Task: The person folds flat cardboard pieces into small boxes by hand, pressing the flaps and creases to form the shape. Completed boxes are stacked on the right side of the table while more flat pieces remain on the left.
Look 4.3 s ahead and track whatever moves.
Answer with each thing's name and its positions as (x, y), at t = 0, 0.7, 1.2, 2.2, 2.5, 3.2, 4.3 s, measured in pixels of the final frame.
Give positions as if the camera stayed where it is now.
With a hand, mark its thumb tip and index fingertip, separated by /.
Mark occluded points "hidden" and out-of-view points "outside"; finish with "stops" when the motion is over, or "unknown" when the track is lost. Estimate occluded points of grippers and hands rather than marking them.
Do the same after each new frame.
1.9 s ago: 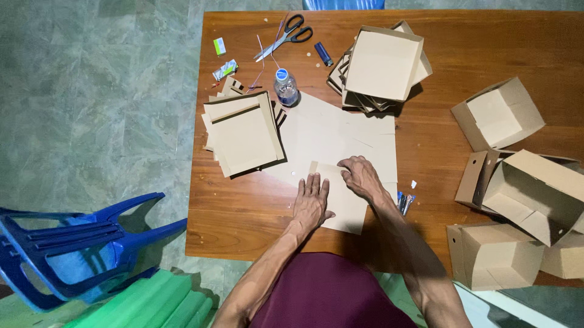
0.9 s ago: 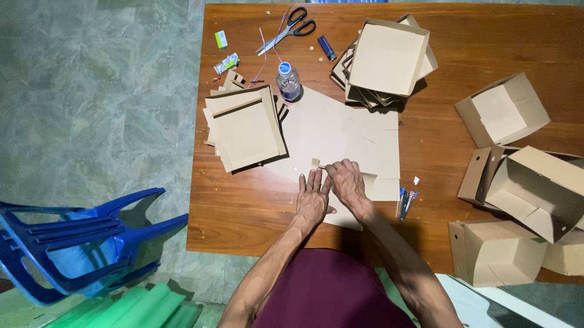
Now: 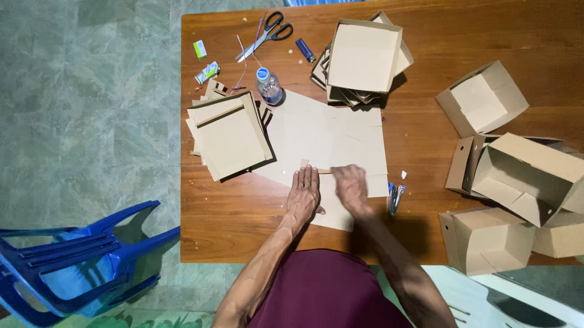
small square cardboard sheet with narrow flaps: (328, 195) (326, 194) (325, 196) (325, 197) (324, 197) (338, 208) (329, 196)
left hand: (324, 215)/(312, 168) (324, 185)/(330, 165) (323, 190)/(329, 169) (330, 196)/(342, 170) (327, 214)/(305, 167) (334, 186)/(332, 183) (325, 217)/(317, 175)
right hand: (337, 177)/(333, 168) (348, 177)/(343, 175) (344, 189)/(341, 180) (338, 201)/(346, 180) (344, 202)/(349, 179) (365, 206)/(374, 186) (337, 173)/(335, 163)

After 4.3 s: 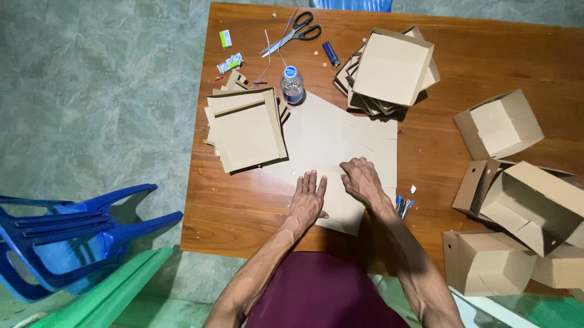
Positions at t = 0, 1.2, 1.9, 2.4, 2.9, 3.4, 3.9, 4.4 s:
left hand: (326, 219)/(323, 176) (326, 216)/(328, 174) (325, 216)/(328, 175) (336, 201)/(344, 179) (341, 200)/(342, 170) (328, 198)/(325, 167) (341, 213)/(336, 168) (342, 197)/(330, 167)
right hand: (344, 176)/(343, 167) (354, 174)/(351, 171) (351, 195)/(347, 178) (345, 197)/(348, 180) (342, 194)/(349, 175) (327, 206)/(346, 174) (356, 198)/(360, 179) (356, 202)/(364, 181)

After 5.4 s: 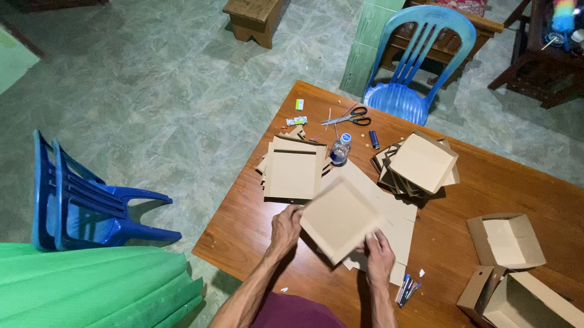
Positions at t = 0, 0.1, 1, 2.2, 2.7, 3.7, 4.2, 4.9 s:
small square cardboard sheet with narrow flaps: (340, 220) (326, 199) (301, 155) stops
large cardboard blank with holes and slits: (365, 200) (365, 200) (365, 200) (365, 200) (357, 198) (356, 223) (353, 241) (351, 232)
left hand: (299, 211)/(301, 211) (288, 208)/(288, 207) (290, 219)/(276, 207) (311, 250)/(319, 225) (316, 259)/(327, 234) (318, 233)/(312, 238) (322, 237)/(324, 236) (332, 250)/(340, 218)
right hand: (367, 238)/(377, 232) (353, 229)/(359, 219) (369, 249)/(373, 245) (360, 257)/(363, 254) (356, 248)/(359, 250) (367, 283)/(366, 282) (353, 290)/(350, 308) (383, 249)/(390, 242)

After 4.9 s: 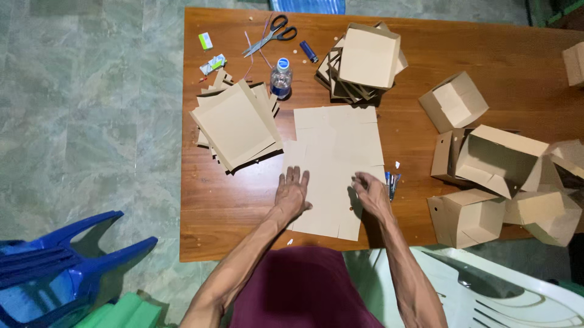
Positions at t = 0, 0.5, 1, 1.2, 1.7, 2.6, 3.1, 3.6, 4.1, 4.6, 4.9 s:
large cardboard blank with holes and slits: (324, 190) (321, 179) (316, 172) (314, 172) (315, 174) (318, 171) (319, 167) (322, 164) (324, 163) (327, 160) (329, 161)
left hand: (309, 207)/(303, 172) (312, 215)/(309, 174) (309, 211)/(307, 170) (308, 197)/(307, 166) (320, 210)/(317, 171) (311, 183)/(311, 170) (318, 184)/(318, 161) (325, 186)/(325, 160) (328, 178)/(332, 160) (329, 179)/(337, 159) (328, 176)/(328, 157)
right hand: (356, 184)/(358, 173) (336, 157)/(341, 142) (332, 156)/(332, 153) (335, 152)/(327, 148) (344, 159)/(330, 152) (336, 181)/(330, 163) (337, 187)/(329, 166) (335, 185)/(334, 167) (337, 177)/(343, 163) (336, 174)/(346, 161) (337, 173)/(348, 160)

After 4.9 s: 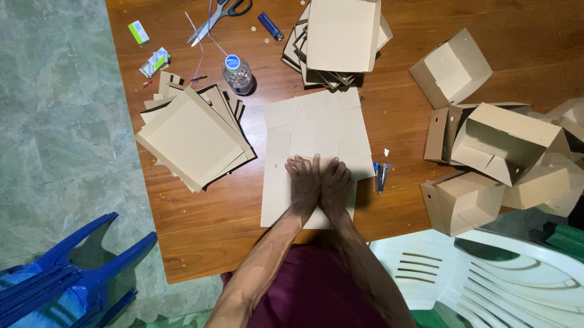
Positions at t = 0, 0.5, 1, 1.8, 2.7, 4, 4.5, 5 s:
large cardboard blank with holes and slits: (310, 178) (307, 181) (307, 181) (304, 184) (294, 182) stops
left hand: (317, 175)/(314, 153) (300, 181)/(299, 158) (304, 177)/(303, 156) (299, 191)/(307, 161) (309, 196)/(315, 163) (317, 208)/(316, 161) (318, 207)/(316, 162) (318, 206)/(319, 172)
right hand: (326, 172)/(337, 158) (326, 180)/(329, 159) (313, 182)/(323, 162) (341, 181)/(330, 164) (336, 155)/(332, 136) (341, 176)/(335, 166) (336, 186)/(331, 172) (329, 190)/(331, 170)

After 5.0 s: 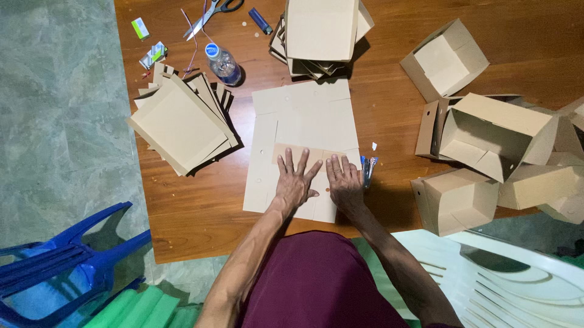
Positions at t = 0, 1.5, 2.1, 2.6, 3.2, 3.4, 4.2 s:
large cardboard blank with holes and slits: (297, 169) (298, 168) (300, 168) (299, 166) (302, 172) (304, 171) (312, 167)
left hand: (318, 196)/(321, 162) (325, 207)/(322, 163) (321, 199)/(329, 156) (327, 179)/(333, 149) (296, 177)/(270, 157) (277, 173)/(258, 161) (298, 183)/(276, 160)
right hand: (329, 180)/(330, 159) (328, 168)/(338, 150) (334, 168)/(344, 153) (331, 169)/(342, 149) (340, 169)/(350, 151) (334, 165)/(334, 149) (279, 129)/(280, 117)

